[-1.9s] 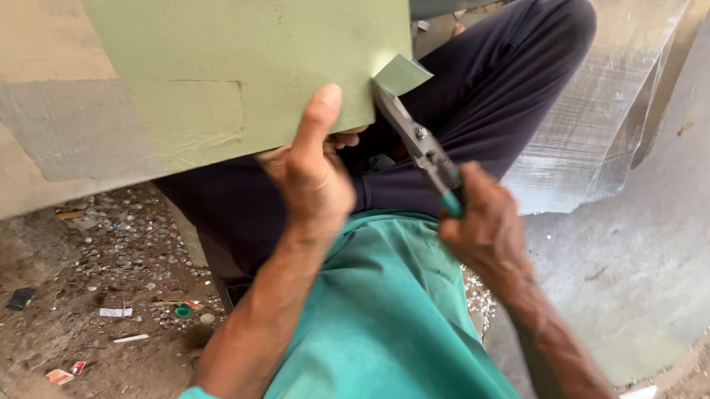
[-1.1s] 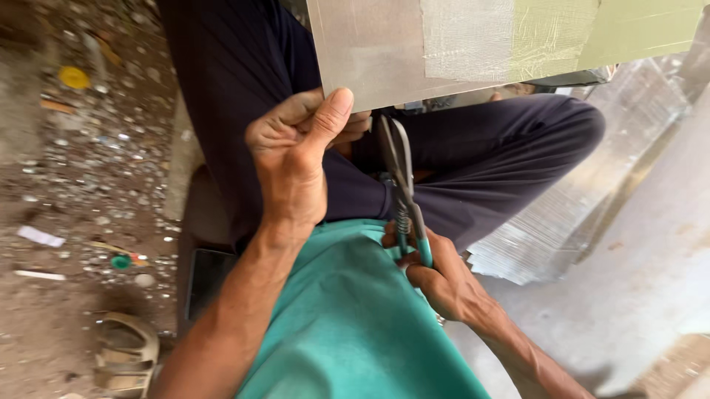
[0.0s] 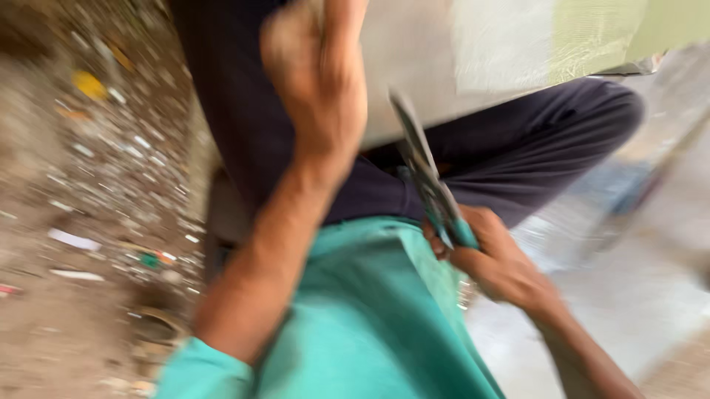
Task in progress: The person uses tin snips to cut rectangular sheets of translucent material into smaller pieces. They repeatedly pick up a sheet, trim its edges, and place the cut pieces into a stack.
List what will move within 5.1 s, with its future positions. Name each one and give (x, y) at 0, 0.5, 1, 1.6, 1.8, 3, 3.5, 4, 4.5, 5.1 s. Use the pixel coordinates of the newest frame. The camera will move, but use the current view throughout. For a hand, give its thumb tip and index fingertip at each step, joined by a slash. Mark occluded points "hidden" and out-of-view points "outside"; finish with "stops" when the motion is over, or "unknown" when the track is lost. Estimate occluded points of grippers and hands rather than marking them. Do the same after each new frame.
tin snips with teal handles: (428, 177) (468, 201) (474, 195) (518, 226) (478, 199) (434, 178) (443, 172) (486, 202) (479, 187) (470, 182)
green and silver metal sheet with tape patches: (510, 58) (415, 71) (428, 76) (413, 64) (381, 55) (533, 66) (531, 68) (432, 56) (412, 78) (451, 71)
left hand: outside/(345, 57) (497, 137)/(496, 132) (507, 144)/(504, 135) (534, 161)/(520, 140) (309, 80)/(319, 72) (389, 128)/(390, 123) (398, 128)/(396, 123) (435, 71)/(427, 113) (495, 134)/(493, 125) (529, 113)/(519, 99)
right hand: (448, 250)/(436, 238) (436, 273)/(425, 221) (445, 259)/(435, 237) (484, 262)/(477, 259) (468, 257)/(463, 257) (442, 272)/(407, 215) (450, 247)/(438, 240) (494, 271)/(466, 225) (451, 257)/(444, 204) (468, 228)/(459, 217)

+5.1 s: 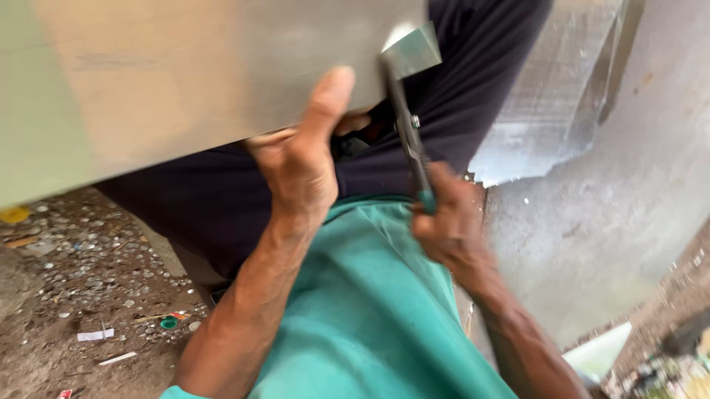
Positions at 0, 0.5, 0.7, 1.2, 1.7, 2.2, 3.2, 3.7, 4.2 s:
tin snips with teal handles: (409, 135) (400, 153) (393, 159) (342, 182) (338, 153) (351, 147) (416, 137) (432, 148) (413, 179)
green and silver metal sheet with tape patches: (205, 80) (145, 99) (197, 77) (264, 39) (264, 45) (254, 55) (238, 70) (185, 31) outside
left hand: (343, 70)/(336, 52) (27, 144)/(94, 116) outside/(13, 139) (183, 147)/(197, 134) (204, 144)/(214, 137) unknown
right hand: (425, 189)/(412, 180) (422, 216)/(416, 218) (409, 235)/(393, 230) (372, 272)/(328, 217) (371, 244)/(346, 215) (402, 230)/(379, 220) (400, 219)/(383, 194) (451, 204)/(450, 193) (413, 201)/(407, 192)

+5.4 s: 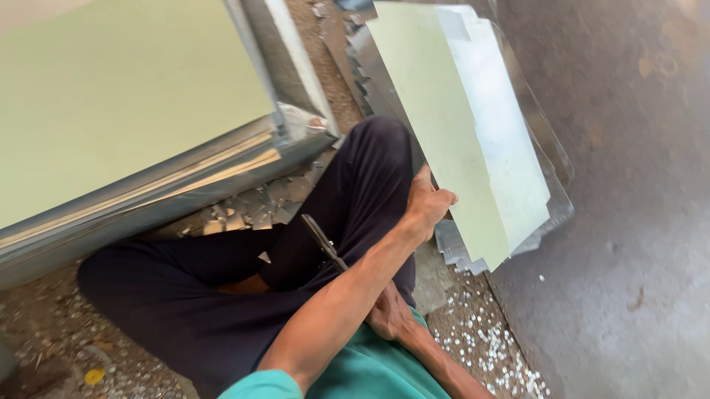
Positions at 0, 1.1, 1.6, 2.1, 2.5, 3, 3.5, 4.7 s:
tin snips with teal handles: (327, 247) (335, 271) (338, 265) (335, 265) (341, 254) (319, 264) (258, 264) (233, 260)
green and silver metal sheet with tape patches: (466, 133) (273, 45) outside outside hidden hidden hidden hidden
green and silver metal sheet: (117, 94) (117, 94) (117, 94) (117, 94) (117, 94) (190, 71) (281, 47) (339, 89)
left hand: (455, 196)/(447, 163) (201, 174)/(145, 93) outside outside outside outside (85, 295)/(94, 288) outside/(45, 267)
right hand: (361, 298)/(359, 277) (351, 315)/(341, 310) (350, 294)/(349, 297) (365, 282)/(361, 281) (358, 285)/(351, 283) (355, 306)/(345, 296) (296, 308)/(290, 309) (260, 306)/(258, 311)

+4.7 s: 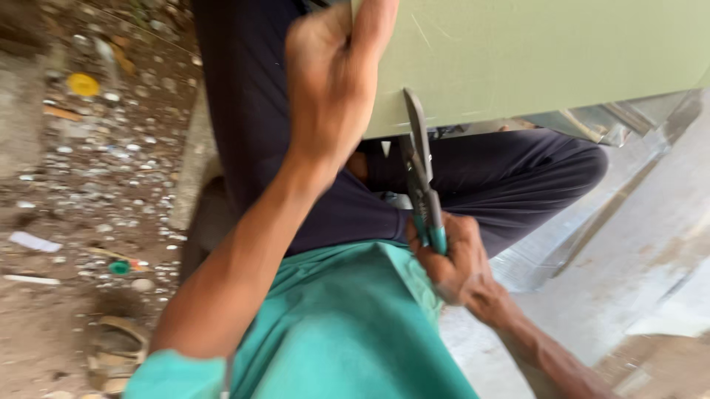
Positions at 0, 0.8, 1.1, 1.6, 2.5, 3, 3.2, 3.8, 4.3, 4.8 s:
tin snips with teal handles: (423, 177) (468, 215) (469, 213) (479, 217) (433, 220) (425, 198) (428, 194) (484, 233) (478, 218) (493, 219)
green and silver metal sheet: (527, 58) (432, 97) (427, 97) (435, 92) (527, 99) (511, 96) (514, 100) (404, 89) (417, 112) (447, 100)
left hand: outside/(370, 49) (500, 162)/(497, 152) (499, 164)/(496, 158) (525, 145)/(516, 135) (379, 138)/(385, 134) (386, 146)/(384, 148) (400, 124)/(397, 132) (478, 154)/(479, 159) (490, 175)/(490, 162) (535, 151)/(523, 135)
right hand: (429, 249)/(419, 249) (441, 281)/(436, 225) (448, 284)/(439, 240) (476, 265)/(477, 253) (438, 311)/(404, 253) (424, 282)/(404, 250) (424, 267)/(414, 264) (462, 303)/(444, 247) (455, 285)/(446, 241) (492, 269)/(491, 258)

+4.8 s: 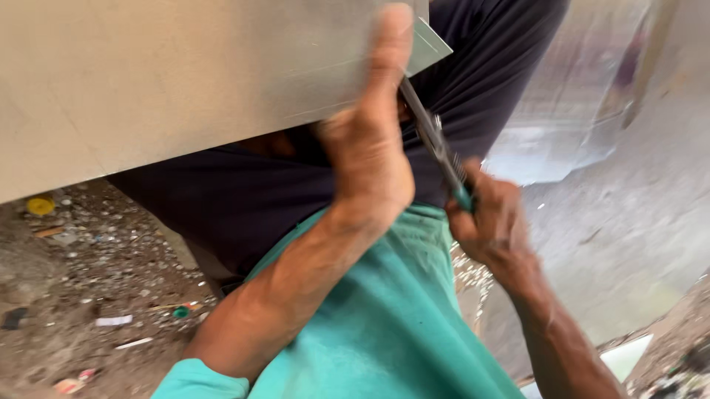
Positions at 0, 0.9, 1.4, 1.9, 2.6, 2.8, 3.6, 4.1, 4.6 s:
tin snips with teal handles: (437, 146) (353, 180) (310, 166) (328, 156) (413, 145) (418, 146) (440, 140) (438, 150) (326, 162)
green and silver metal sheet: (205, 80) outside outside outside (231, 80) (230, 89) (226, 78) (207, 66) outside
left hand: (379, 65)/(365, 50) (159, 149)/(188, 148) (186, 164)/(196, 154) (37, 58)/(127, 127) (381, 78)/(377, 67) (384, 84)/(381, 74) (400, 57)/(375, 31) outside (208, 139)/(213, 135)
right hand: (456, 204)/(451, 193) (391, 261)/(362, 229) (350, 261)/(312, 218) (364, 233)/(359, 234) (406, 233)/(385, 181) (410, 231)/(392, 177) (452, 197)/(449, 190) (441, 209)/(428, 209) (361, 259)/(322, 211)

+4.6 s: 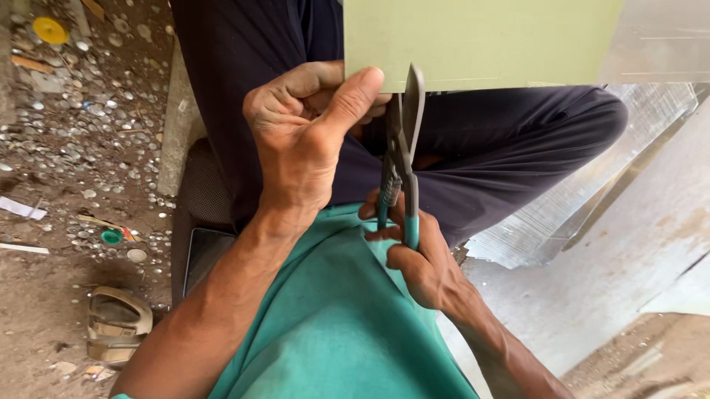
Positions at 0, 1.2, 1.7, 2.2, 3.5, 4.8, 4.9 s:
tin snips with teal handles: (402, 161) (481, 195) (483, 180) (479, 186) (448, 178) (410, 132) (396, 117)
green and silver metal sheet: (527, 44) (318, 11) (309, 37) (321, 30) hidden hidden hidden
left hand: (355, 87)/(356, 86) (510, 100)/(504, 100) (513, 129)/(513, 114) (553, 117)/(545, 106) unknown
right hand: (401, 263)/(368, 204) (445, 269)/(434, 215) (447, 249)/(444, 200) (455, 235)/(451, 220) (433, 216)/(430, 220) (415, 242)/(372, 178) (409, 233)/(367, 174)

